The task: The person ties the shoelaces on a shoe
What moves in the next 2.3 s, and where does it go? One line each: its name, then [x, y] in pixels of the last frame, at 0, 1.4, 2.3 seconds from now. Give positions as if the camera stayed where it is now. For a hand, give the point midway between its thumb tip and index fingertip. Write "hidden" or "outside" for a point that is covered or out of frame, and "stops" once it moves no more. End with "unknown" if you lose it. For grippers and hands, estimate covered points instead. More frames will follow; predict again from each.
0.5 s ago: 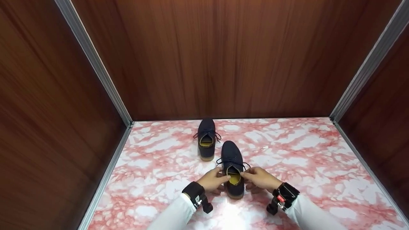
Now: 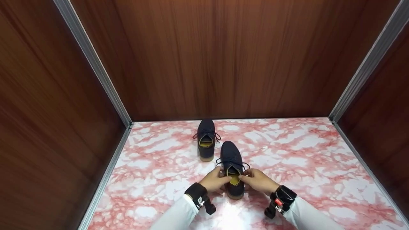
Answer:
navy lace-up shoe with yellow insole: [233, 169] [234, 138] [232, 139]
left hand: [233, 173] [232, 144] [231, 142]
right hand: [243, 176] [243, 144] [242, 142]

